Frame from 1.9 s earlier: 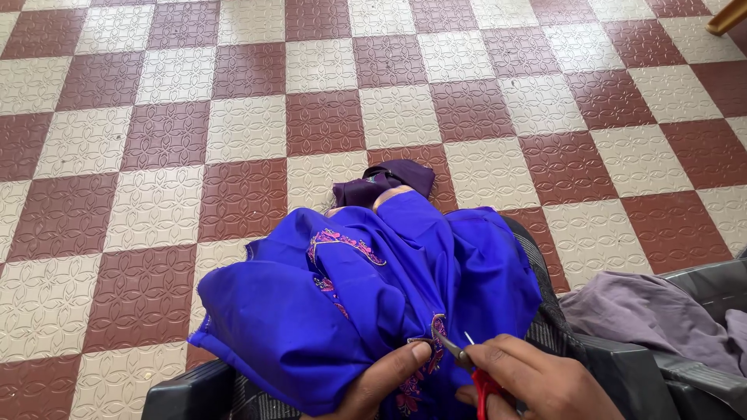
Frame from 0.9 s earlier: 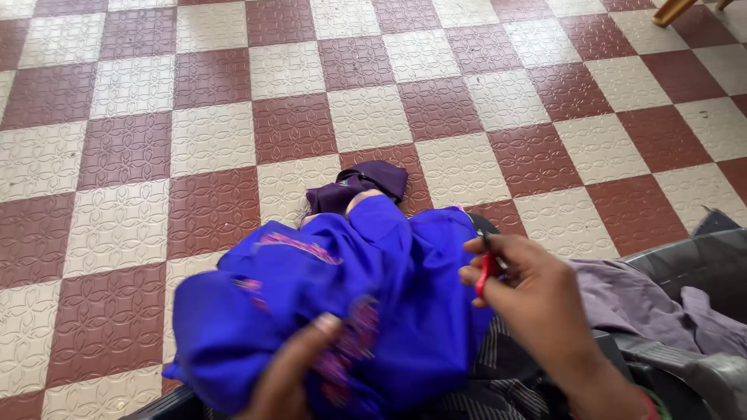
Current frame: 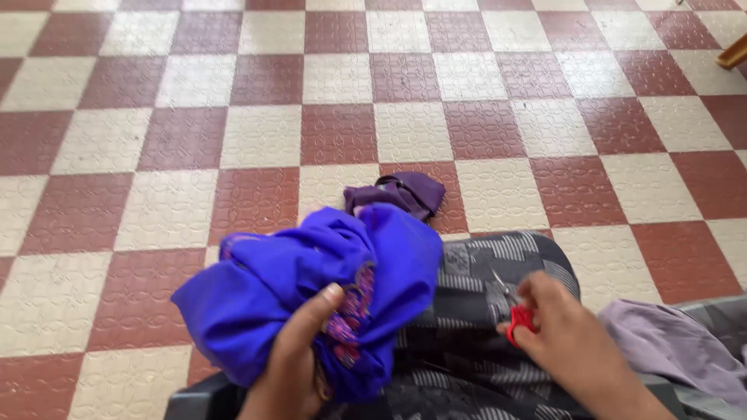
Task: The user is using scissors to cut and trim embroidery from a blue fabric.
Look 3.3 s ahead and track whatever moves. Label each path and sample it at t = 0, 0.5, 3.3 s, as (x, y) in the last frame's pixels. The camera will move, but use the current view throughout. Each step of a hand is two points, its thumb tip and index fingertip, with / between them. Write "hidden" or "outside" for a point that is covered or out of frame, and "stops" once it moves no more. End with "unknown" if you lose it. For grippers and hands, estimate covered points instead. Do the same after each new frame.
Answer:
blue embroidered fabric: (315, 294) (310, 300) (331, 304)
red-handled scissors: (517, 313) (496, 326) (480, 337)
left hand: (330, 290)/(344, 269) (355, 304)/(344, 266) unknown
right hand: (502, 330)/(515, 294) (511, 354)/(496, 343) (439, 290)/(439, 286)

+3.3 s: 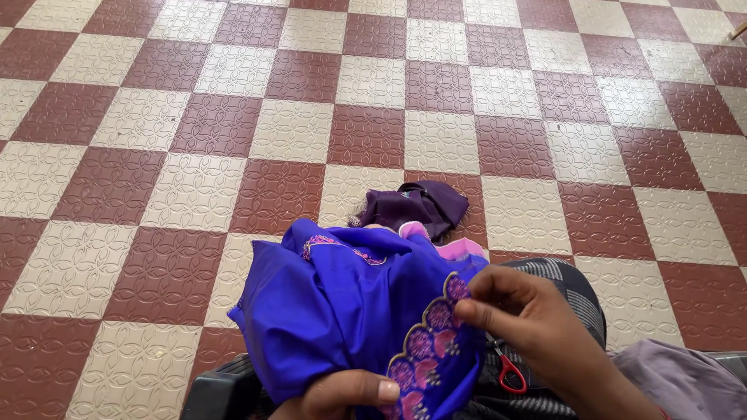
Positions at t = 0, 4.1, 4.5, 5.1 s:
blue embroidered fabric: (356, 313) hidden (338, 311) (326, 324)
right hand: (466, 311)/(466, 307) (519, 295)/(525, 279) (511, 374)/(511, 343) (492, 376)/(470, 353)

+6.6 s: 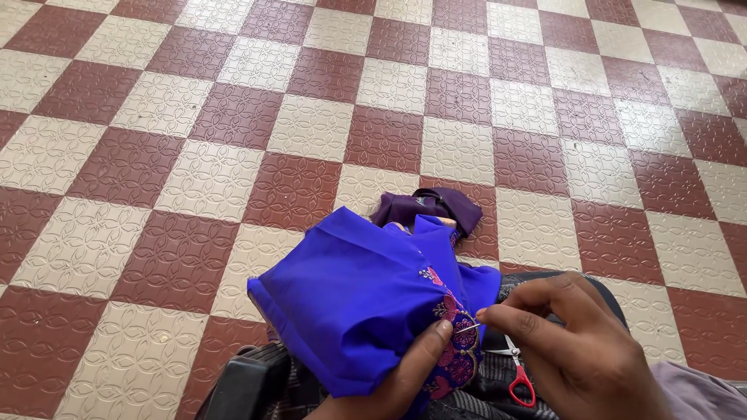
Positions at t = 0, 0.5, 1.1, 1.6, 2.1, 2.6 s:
thin metal needle: (469, 328) (473, 324) (472, 330) (471, 328) (513, 298) (541, 291)
left hand: (446, 330)/(436, 306) (444, 331)/(430, 301) (446, 335)/(434, 305) (444, 333)/(435, 306) (428, 347)/(413, 305) (407, 354)/(409, 327)
right hand: (514, 336)/(491, 312) (518, 335)/(496, 310) (514, 338)/(491, 314) (517, 340)/(491, 312) (533, 316)/(530, 298) (574, 321)/(552, 306)

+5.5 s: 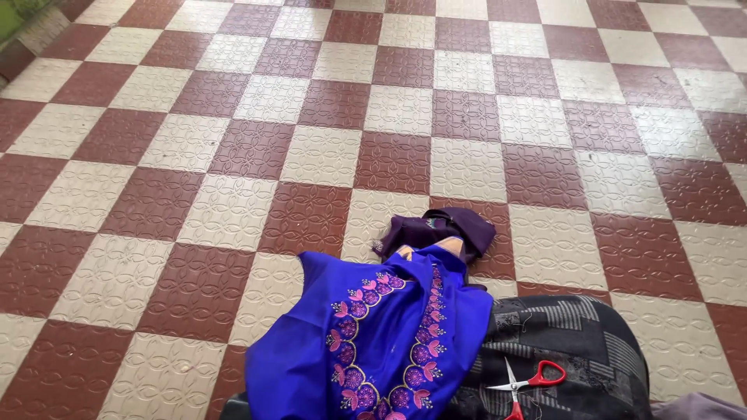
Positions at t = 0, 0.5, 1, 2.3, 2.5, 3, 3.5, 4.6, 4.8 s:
blue embroidered fabric: (371, 338) (371, 338) (345, 301) (393, 227) (406, 219) (585, 268) (414, 267) (401, 318) (399, 320)
red-handled scissors: (525, 386) (525, 386) (525, 386) (525, 386) (525, 386) (525, 386) (525, 386) (525, 386) (495, 418)

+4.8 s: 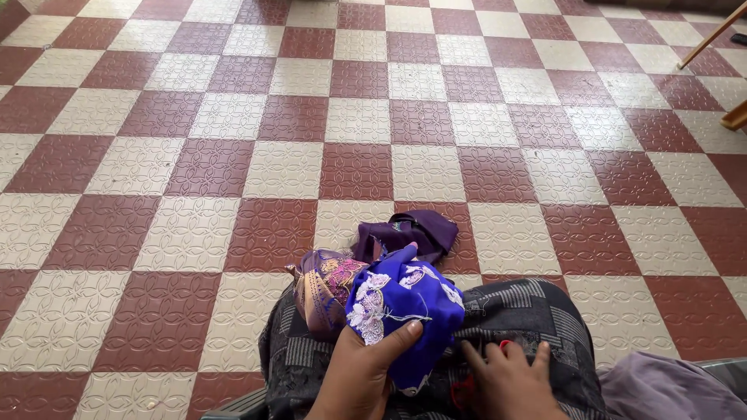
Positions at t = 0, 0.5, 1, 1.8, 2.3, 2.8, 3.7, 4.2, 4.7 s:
blue embroidered fabric: (385, 306) (386, 313) (388, 309) (391, 309) (394, 306) (393, 311) stops
red-handled scissors: (476, 376) (525, 345) (436, 353) (461, 341) (452, 343) (509, 335) (468, 348) (482, 358) (495, 372)
left hand: (415, 326)/(412, 297) (396, 307)/(394, 293) (405, 314)/(408, 305) (408, 323)/(420, 332) (417, 342)/(415, 331) (442, 364)/(428, 323) (452, 379)/(451, 349) (452, 375)/(446, 343) (450, 367)/(438, 330)
right hand: (473, 391)/(469, 342) (539, 364)/(532, 307) (471, 413)/(454, 368) (500, 382)/(444, 373) (485, 396)/(445, 378) (570, 405)/(509, 365) outside/(479, 374) outside/(495, 370) outside/(510, 381)

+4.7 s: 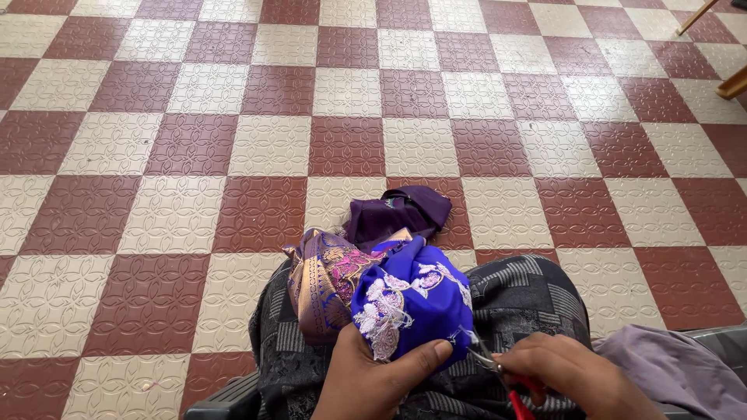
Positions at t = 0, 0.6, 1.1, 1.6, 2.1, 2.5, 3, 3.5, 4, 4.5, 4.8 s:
blue embroidered fabric: (389, 295) (391, 298) (393, 300) (391, 300) (398, 303) (403, 303) (402, 305) (400, 304) (402, 301) (408, 314) (412, 315)
red-handled scissors: (504, 376) (551, 358) (494, 379) (497, 384) (506, 387) (480, 377) (477, 390) (517, 375) (491, 351) (495, 341) (490, 339)
left hand: (445, 350)/(432, 311) (450, 362)/(441, 322) (451, 369)/(447, 331) (451, 368)/(444, 330) (406, 344)/(419, 332) (425, 356)/(431, 347) (425, 364)/(428, 360) (428, 368)/(424, 388) (447, 379)/(460, 374) (422, 353)/(445, 319) (419, 348)/(447, 331)
right hand: (529, 407)/(505, 359) (548, 383)/(536, 331) (515, 414)/(491, 360) (526, 409)/(501, 362) (532, 405)/(496, 365) (502, 404)/(482, 362) (503, 410)/(481, 378) (529, 405)/(514, 349) (485, 377)/(468, 359) (510, 370)/(492, 327) (514, 380)/(483, 340)

